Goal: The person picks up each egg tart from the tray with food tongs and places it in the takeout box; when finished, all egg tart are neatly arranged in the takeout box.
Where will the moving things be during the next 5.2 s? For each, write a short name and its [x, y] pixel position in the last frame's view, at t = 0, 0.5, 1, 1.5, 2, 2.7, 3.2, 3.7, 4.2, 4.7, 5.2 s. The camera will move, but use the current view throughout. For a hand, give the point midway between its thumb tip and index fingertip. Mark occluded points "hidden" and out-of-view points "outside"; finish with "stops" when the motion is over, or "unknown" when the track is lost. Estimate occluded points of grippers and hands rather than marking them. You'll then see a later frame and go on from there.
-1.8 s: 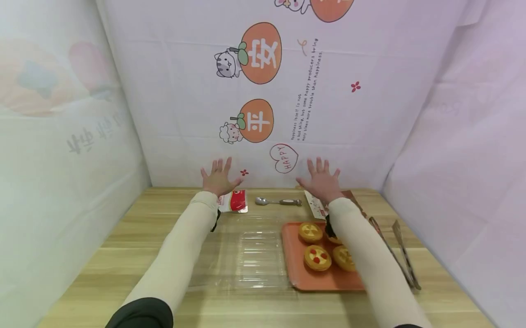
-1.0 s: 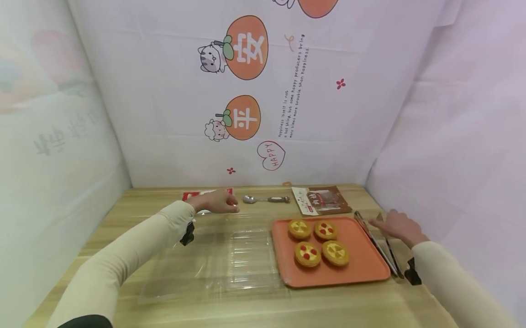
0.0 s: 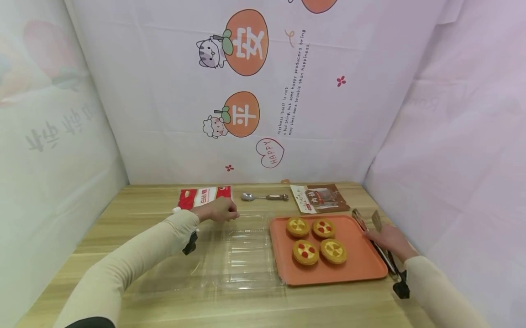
metal food tongs: [378, 241] [381, 220] [380, 249] [369, 253] [366, 252] [317, 225] [268, 252] [267, 255] [287, 237] [349, 230] [362, 234]
egg tart with yellow fruit: [333, 251] [333, 251] [333, 251] [333, 251] [332, 249] [285, 227] [237, 264] [236, 268] stops
right hand: [377, 238] [381, 221] [384, 253] [374, 258] [369, 257] [321, 228] [274, 251] [273, 257] [292, 240] [353, 235] [365, 240]

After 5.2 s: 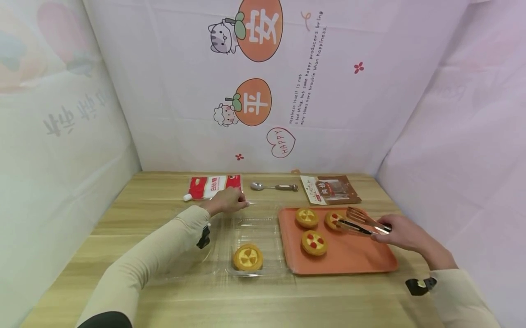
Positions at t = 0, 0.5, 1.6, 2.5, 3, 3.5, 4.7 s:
metal food tongs: [375, 229] [370, 230] [321, 223] [293, 236] [294, 235] [319, 213] [346, 225]
egg tart with red fruit: [335, 220] [338, 222] [289, 223] [269, 243] stops
right hand: [377, 235] [375, 237] [324, 226] [300, 238] [299, 237] [321, 216] [350, 232]

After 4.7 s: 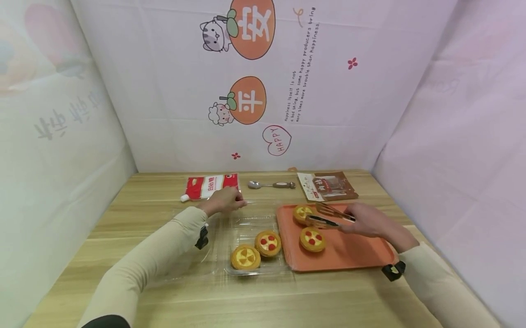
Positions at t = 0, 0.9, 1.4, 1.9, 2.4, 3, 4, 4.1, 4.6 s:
metal food tongs: [343, 221] [340, 241] [326, 214] [275, 222] [267, 230] [278, 214] [339, 222] stops
egg tart with red fruit: [312, 240] [312, 238] [298, 213] [251, 224] [244, 232] stops
right hand: [347, 228] [343, 244] [328, 220] [281, 225] [274, 235] [283, 217] [343, 228] [339, 227] [339, 226]

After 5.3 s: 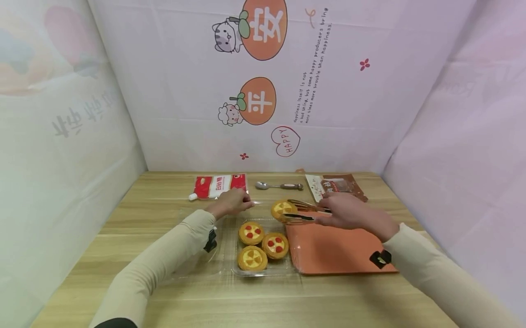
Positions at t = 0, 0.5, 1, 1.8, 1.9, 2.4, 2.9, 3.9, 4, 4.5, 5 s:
metal food tongs: [319, 214] [296, 216] [293, 216] [322, 192] [340, 197] [390, 209] [394, 227] [394, 237] stops
egg tart with yellow fruit: [284, 211] [271, 216] [271, 219] stops
left hand: [257, 207] [256, 207] [257, 207] [257, 206] [256, 206] [256, 207] [257, 207] [256, 195] [248, 190] [190, 207] [185, 215]
right hand: [322, 218] [301, 222] [299, 222] [328, 200] [343, 200] [388, 211] [395, 223] [381, 214] [370, 212] [301, 231] [301, 232]

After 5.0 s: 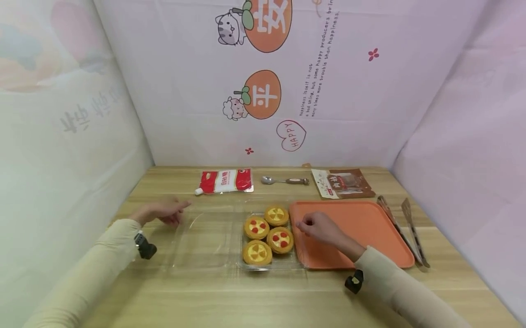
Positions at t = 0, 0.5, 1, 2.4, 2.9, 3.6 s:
clear plastic hinged takeout box: [238, 238] [243, 232] [270, 230] [271, 234] stops
left hand: [190, 210] [203, 172] [272, 210] [276, 222] stops
right hand: [306, 228] [306, 229] [308, 228] [298, 200] [301, 210] [317, 266]

